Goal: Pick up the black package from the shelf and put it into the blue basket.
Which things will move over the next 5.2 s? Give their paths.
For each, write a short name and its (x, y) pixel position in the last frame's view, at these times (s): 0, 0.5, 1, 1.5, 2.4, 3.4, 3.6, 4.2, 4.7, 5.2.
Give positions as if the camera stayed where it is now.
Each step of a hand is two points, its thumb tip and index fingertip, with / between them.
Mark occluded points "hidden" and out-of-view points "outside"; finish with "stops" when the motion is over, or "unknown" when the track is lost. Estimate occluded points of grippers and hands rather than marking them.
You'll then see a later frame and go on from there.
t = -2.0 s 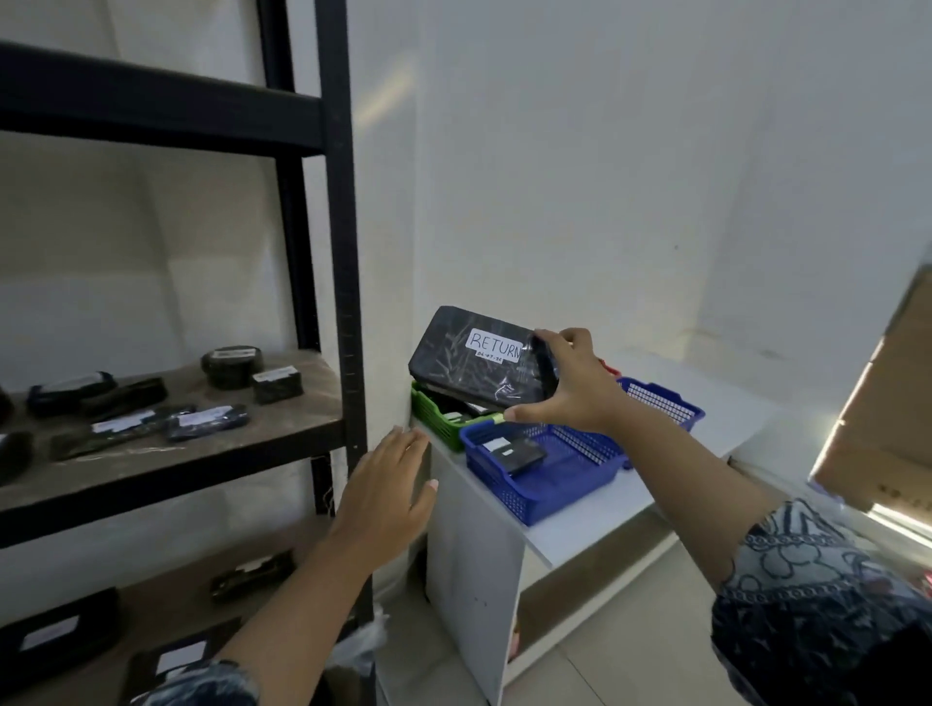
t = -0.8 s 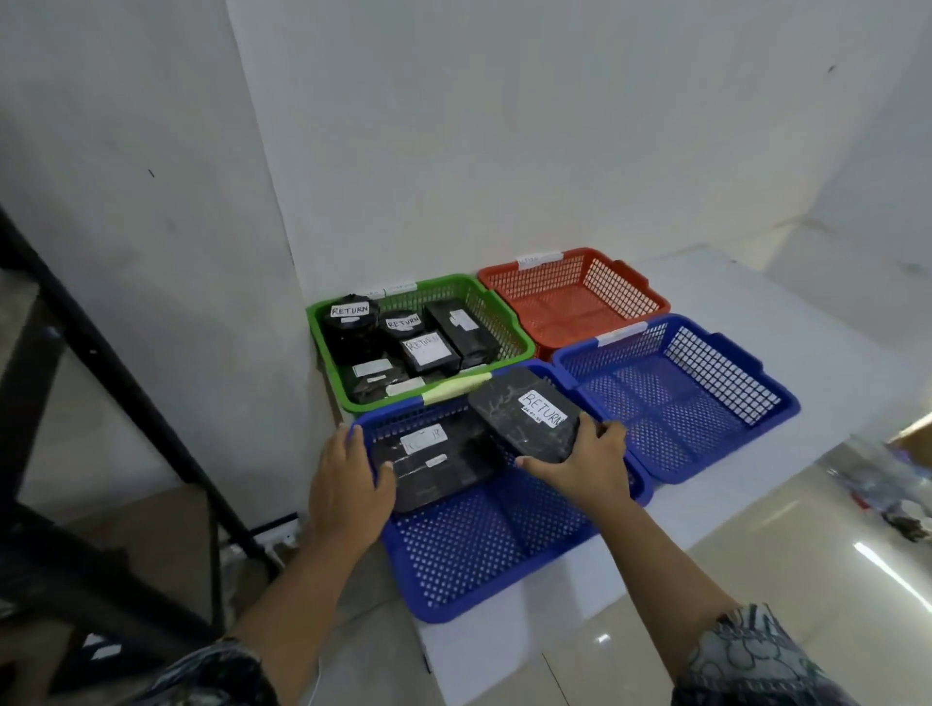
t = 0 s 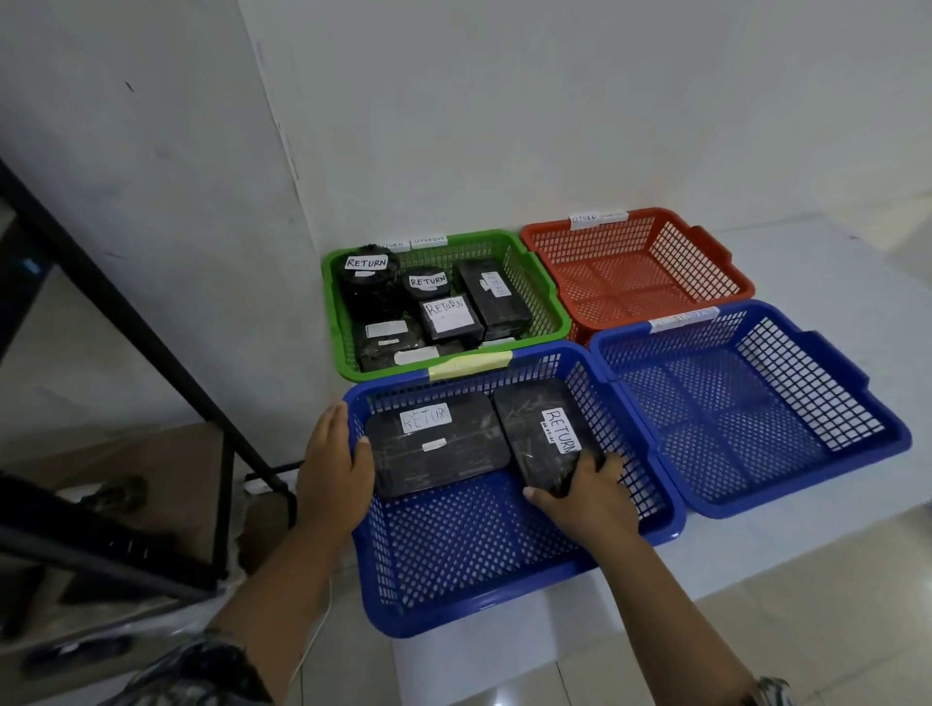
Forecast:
left hand: (360, 434)/(341, 398) (353, 421)/(330, 391) outside unknown
right hand: (522, 483)/(586, 445) (507, 470)/(565, 416) outside/(120, 540) unknown

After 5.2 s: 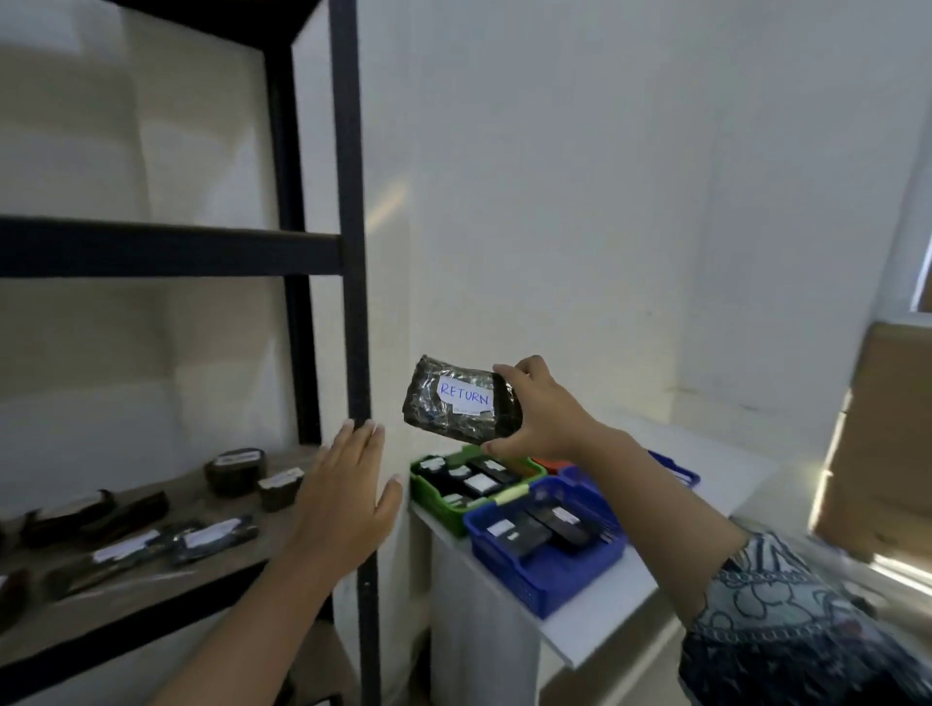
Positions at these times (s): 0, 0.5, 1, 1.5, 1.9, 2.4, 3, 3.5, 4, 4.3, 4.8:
medium glossy crinkled black package: (460, 402) (536, 458) (538, 526) (545, 576) (536, 580) (546, 561) stops
left hand: (398, 470)/(379, 424) (494, 491)/(478, 460) (481, 511)/(462, 499) (478, 518)/(471, 519) (472, 521)/(458, 513) (477, 511)/(466, 514) (457, 483)/(434, 459) (258, 449)/(214, 396) outside outside outside
right hand: (480, 445)/(496, 358) (553, 490)/(554, 430) (558, 542)/(542, 497) (569, 573)/(530, 540) (567, 581)/(531, 547) (556, 538)/(543, 530) (490, 468)/(478, 450) (306, 401)/(293, 352) outside outside outside

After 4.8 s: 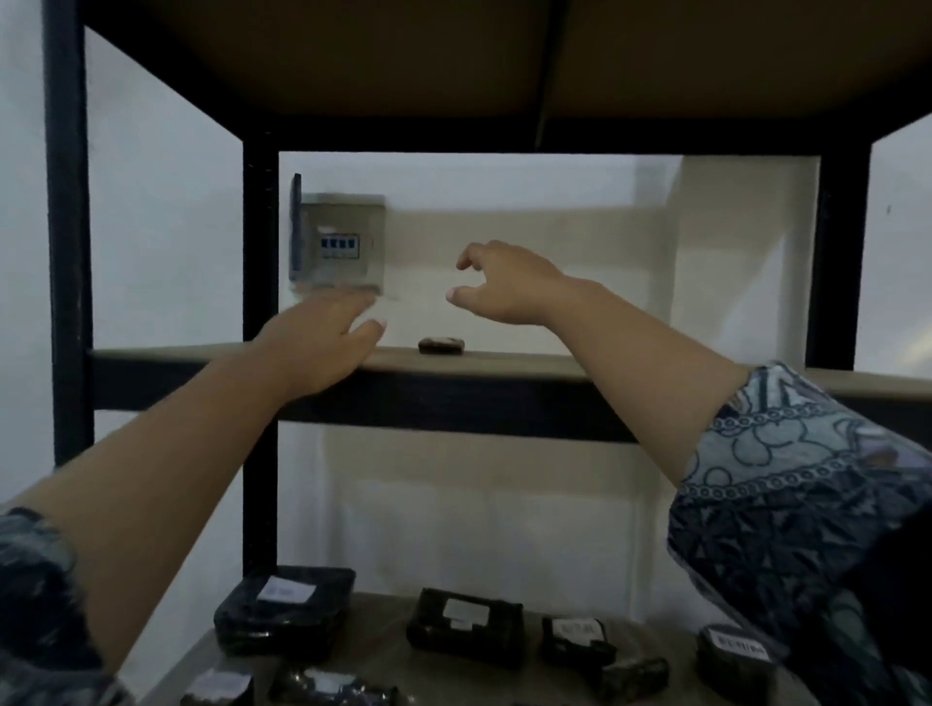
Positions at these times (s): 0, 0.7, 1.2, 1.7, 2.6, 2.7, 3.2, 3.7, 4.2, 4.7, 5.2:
tiny flat black package: (441, 345) (435, 347) (453, 332) (674, 340) outside outside outside outside outside outside outside
left hand: (381, 318)/(377, 288) (376, 333)/(373, 375) (372, 334)/(355, 383) (544, 414)/(525, 358) outside outside outside outside outside outside outside
right hand: (447, 286)/(457, 258) (450, 354)/(463, 351) (465, 350)/(464, 312) (693, 385)/(672, 317) outside outside outside outside outside outside outside

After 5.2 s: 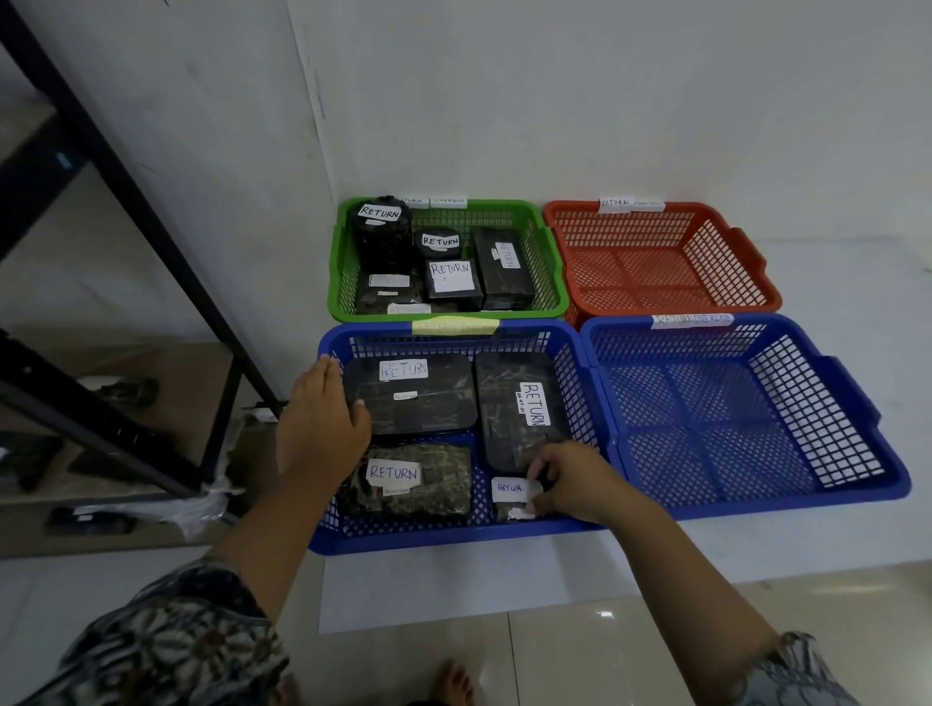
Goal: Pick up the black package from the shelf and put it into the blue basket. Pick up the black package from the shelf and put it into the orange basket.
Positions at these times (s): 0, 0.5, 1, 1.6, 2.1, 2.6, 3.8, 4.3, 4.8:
small black cube package: outside outside outside outside outside outside outside (73, 426) (511, 336)
left hand: (358, 400)/(329, 361) (357, 398)/(329, 358) (330, 392)/(315, 352) outside outside outside outside outside (392, 404)/(399, 336)
right hand: (525, 513)/(526, 481) (529, 506)/(536, 480) (475, 490)/(484, 450) outside outside outside outside (49, 465)/(83, 382) (498, 357)/(530, 301)

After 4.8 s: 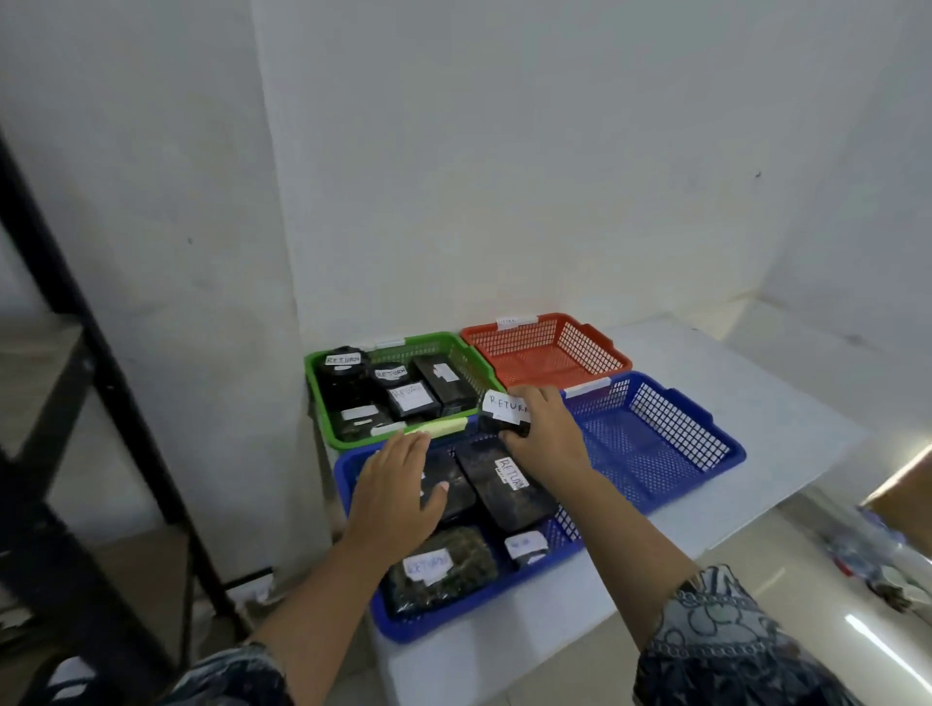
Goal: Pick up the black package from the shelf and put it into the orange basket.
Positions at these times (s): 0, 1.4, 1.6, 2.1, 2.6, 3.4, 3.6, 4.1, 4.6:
small black cube package: (505, 412) (483, 356) stops
left hand: (445, 479)/(428, 434) (508, 375)/(485, 350) (509, 374)/(488, 348) (513, 363)/(491, 338) (476, 440)/(447, 402) outside outside outside outside
right hand: (502, 428)/(510, 387) (494, 360)/(486, 346) (495, 360)/(486, 345) (508, 342)/(505, 324) (461, 362)/(454, 329) outside outside outside outside

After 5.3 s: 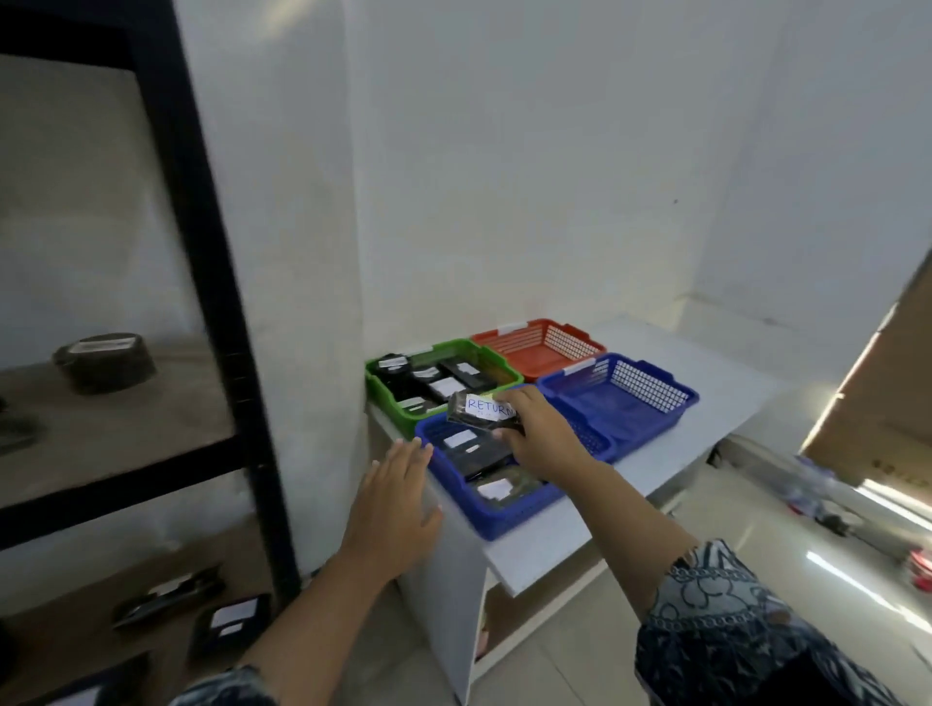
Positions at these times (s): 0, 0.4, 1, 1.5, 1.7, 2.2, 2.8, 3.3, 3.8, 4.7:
small oblong black package: (485, 410) (566, 363) (556, 336) (518, 350) (509, 360) (502, 361) (508, 360) (508, 360) (508, 360) hidden
left hand: (437, 505)/(426, 446) (540, 423)/(524, 385) (541, 371)/(524, 350) (532, 364)/(506, 348) (530, 367)/(504, 352) (532, 365)/(505, 353) (541, 362)/(514, 351) (523, 428)/(484, 416) (405, 539)/(329, 531) (3, 530)/outside
right hand: (495, 427)/(495, 391) (574, 374)/(570, 350) (563, 344)/(557, 329) (525, 355)/(516, 343) (517, 364)/(506, 354) (509, 369)/(507, 358) (522, 341)/(518, 330) (501, 376)/(490, 357) (358, 468)/(329, 431) outside

